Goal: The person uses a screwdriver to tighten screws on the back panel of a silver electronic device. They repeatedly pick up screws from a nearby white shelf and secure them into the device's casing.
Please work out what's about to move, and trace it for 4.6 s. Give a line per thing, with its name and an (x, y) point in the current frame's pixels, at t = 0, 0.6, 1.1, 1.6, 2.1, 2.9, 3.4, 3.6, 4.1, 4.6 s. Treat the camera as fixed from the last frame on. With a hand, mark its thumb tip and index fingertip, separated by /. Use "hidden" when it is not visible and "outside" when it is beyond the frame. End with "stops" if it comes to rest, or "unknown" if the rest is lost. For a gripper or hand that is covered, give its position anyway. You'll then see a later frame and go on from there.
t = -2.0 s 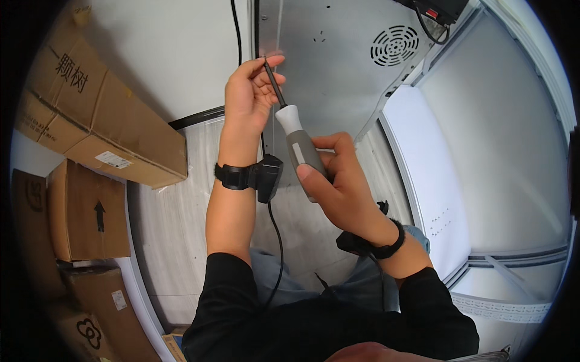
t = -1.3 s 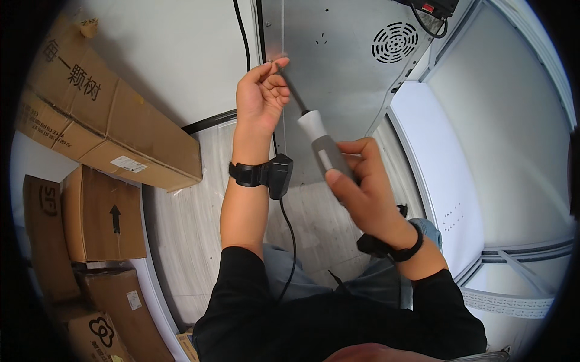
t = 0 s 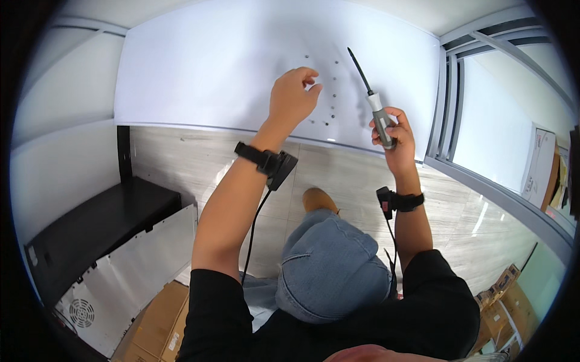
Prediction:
gray and white screwdriver: (375, 102) (371, 98) (265, 132) (198, 207) (133, 280) (116, 328) (116, 322) (116, 324) (115, 322) (114, 319)
small metal screw: (336, 62) (333, 54) (184, 138) (161, 235) (130, 291) (83, 294) (79, 287) (78, 287) (78, 289) (81, 318)
left hand: (317, 87)/(314, 77) (327, 56)/(325, 58) (182, 132)/(193, 132) (161, 227)/(166, 225) (128, 281)/(135, 279) (83, 286)/(83, 280) (83, 280)/(81, 272) (83, 280)/(81, 272) (82, 282)/(81, 274) (86, 287)/(86, 280)
right hand: (390, 128)/(383, 110) (388, 124)/(382, 107) (300, 140)/(279, 123) (215, 202)/(200, 196) (139, 282)/(125, 275) (145, 344)/(126, 340) (147, 337)/(130, 334) (147, 338)/(129, 336) (146, 337)/(129, 332) (144, 339)/(132, 322)

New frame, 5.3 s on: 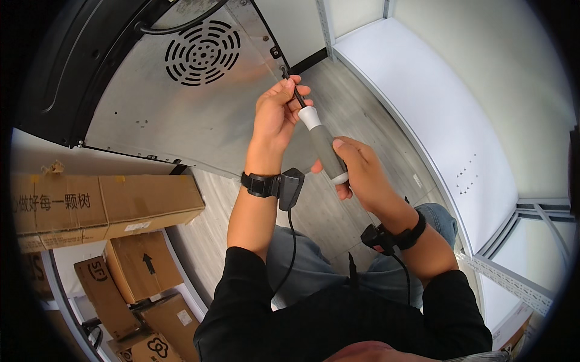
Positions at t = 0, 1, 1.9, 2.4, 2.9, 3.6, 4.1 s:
gray and white screwdriver: (310, 118) (315, 124) (494, 178) (482, 199) (462, 173) (411, 252) (230, 267)
small metal screw: hidden hidden (489, 160) (481, 156) (458, 136) (330, 243) (190, 203)
left hand: (289, 80)/(299, 80) (280, 72)/(297, 64) (438, 141)/(438, 139) (467, 156)/(467, 152) (438, 133)/(440, 136) (322, 212)/(330, 213) (200, 191)/(208, 193)
right hand: (333, 142)/(324, 149) (323, 153)/(330, 149) (495, 192)/(493, 188) (482, 210)/(480, 207) (470, 184)/(467, 178) (436, 266)/(436, 249) (248, 303)/(255, 279)

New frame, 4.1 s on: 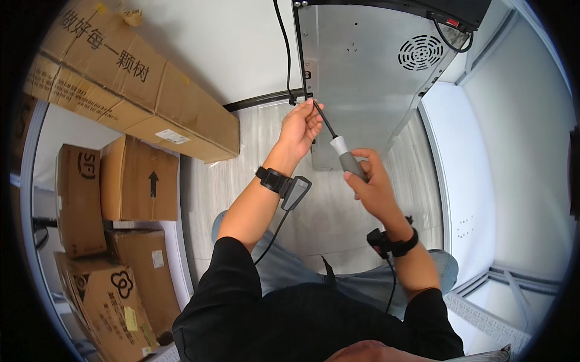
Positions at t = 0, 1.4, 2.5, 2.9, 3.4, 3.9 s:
gray and white screwdriver: (339, 145) (322, 145) (332, 145) (334, 145) (334, 152) (459, 194)
left hand: (308, 100)/(314, 103) (312, 98)/(320, 98) (328, 102)/(330, 112) (322, 97)/(336, 101) (316, 92)/(330, 93) (429, 157)/(430, 159)
right hand: (347, 174)/(353, 157) (318, 174)/(329, 160) (334, 173)/(339, 172) (345, 170)/(334, 179) (348, 178)/(336, 190) (473, 209)/(467, 206)

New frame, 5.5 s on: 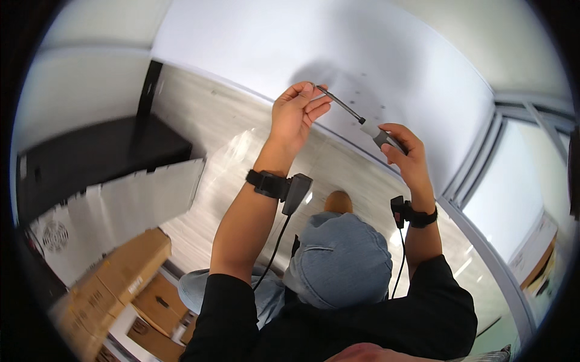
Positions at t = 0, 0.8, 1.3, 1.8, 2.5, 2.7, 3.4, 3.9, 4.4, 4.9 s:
gray and white screwdriver: (370, 129) (162, 211) (96, 228) (131, 223) (130, 219) (131, 219) (126, 217) (126, 217) (118, 222) (121, 217)
small metal screw: (315, 86) (148, 201) (101, 191) (106, 180) (105, 175) (104, 175) (104, 172) (105, 171) (106, 172) (92, 199)
left hand: (308, 84)/(315, 85) (146, 203)/(148, 202) (101, 194)/(103, 192) (107, 184)/(112, 179) (105, 179)/(109, 175) (104, 178)/(108, 175) (105, 174)/(107, 174) (106, 173)/(108, 173) (107, 177)/(109, 172) (107, 180)/(110, 173)
right hand: (383, 146)/(381, 130) (176, 216)/(160, 204) (107, 246)/(94, 220) (147, 244)/(141, 224) (146, 240)/(141, 221) (146, 240)/(142, 222) (141, 238)/(137, 218) (139, 239)/(141, 220) (134, 241)/(129, 225) (131, 233)/(136, 215)

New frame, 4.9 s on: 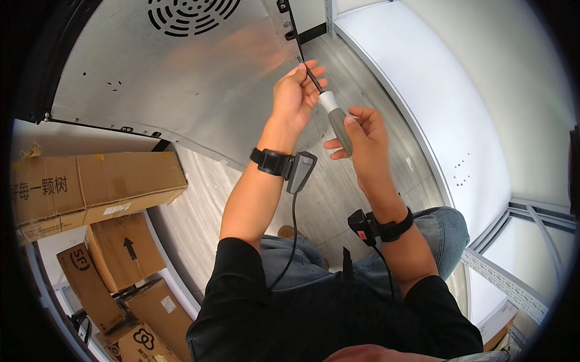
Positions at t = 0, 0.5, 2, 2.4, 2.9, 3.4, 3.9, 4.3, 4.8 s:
gray and white screwdriver: (328, 101) (326, 102) (323, 107) (325, 113) (366, 111) (486, 154) (468, 208) (465, 211) (440, 192)
small metal screw: hidden hidden hidden hidden hidden (483, 190) (462, 184) (462, 186) (429, 160)
left hand: (302, 65)/(314, 64) (303, 63)/(312, 67) (297, 62)/(313, 58) (298, 60)/(312, 55) (333, 65)/(345, 62) (463, 122)/(462, 121) (452, 187)/(454, 180) (452, 185)/(451, 184) (416, 157)/(419, 160)
right hand: (346, 119)/(348, 112) (340, 123)/(345, 121) (341, 128)/(333, 148) (346, 138)/(337, 158) (389, 134)/(376, 146) (495, 169)/(488, 165) (470, 218)/(468, 214) (466, 222)/(464, 217) (447, 203)/(445, 195)

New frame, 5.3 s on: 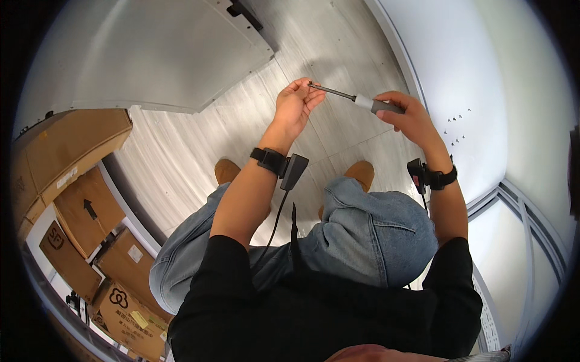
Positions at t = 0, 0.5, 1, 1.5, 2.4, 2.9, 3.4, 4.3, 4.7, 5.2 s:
gray and white screwdriver: (363, 102) (328, 90) (293, 73) (277, 81) (259, 84) (255, 80) (256, 81) (257, 79) stops
small metal screw: (309, 84) (268, 86) (245, 84) (250, 76) (243, 51) (240, 46) stops
left hand: (306, 83)/(312, 82) (268, 87)/(276, 86) (250, 83)/(258, 81) (254, 79)/(258, 74) (243, 51)/(236, 51) stops
right hand: (380, 114)/(378, 104) (347, 98)/(344, 89) (318, 76)/(317, 63) (292, 88)/(300, 79) (258, 98)/(265, 92) (257, 93)/(262, 87) (258, 94)/(263, 89) (260, 91)/(263, 89) (259, 94)/(271, 90) (266, 88)/(269, 91)

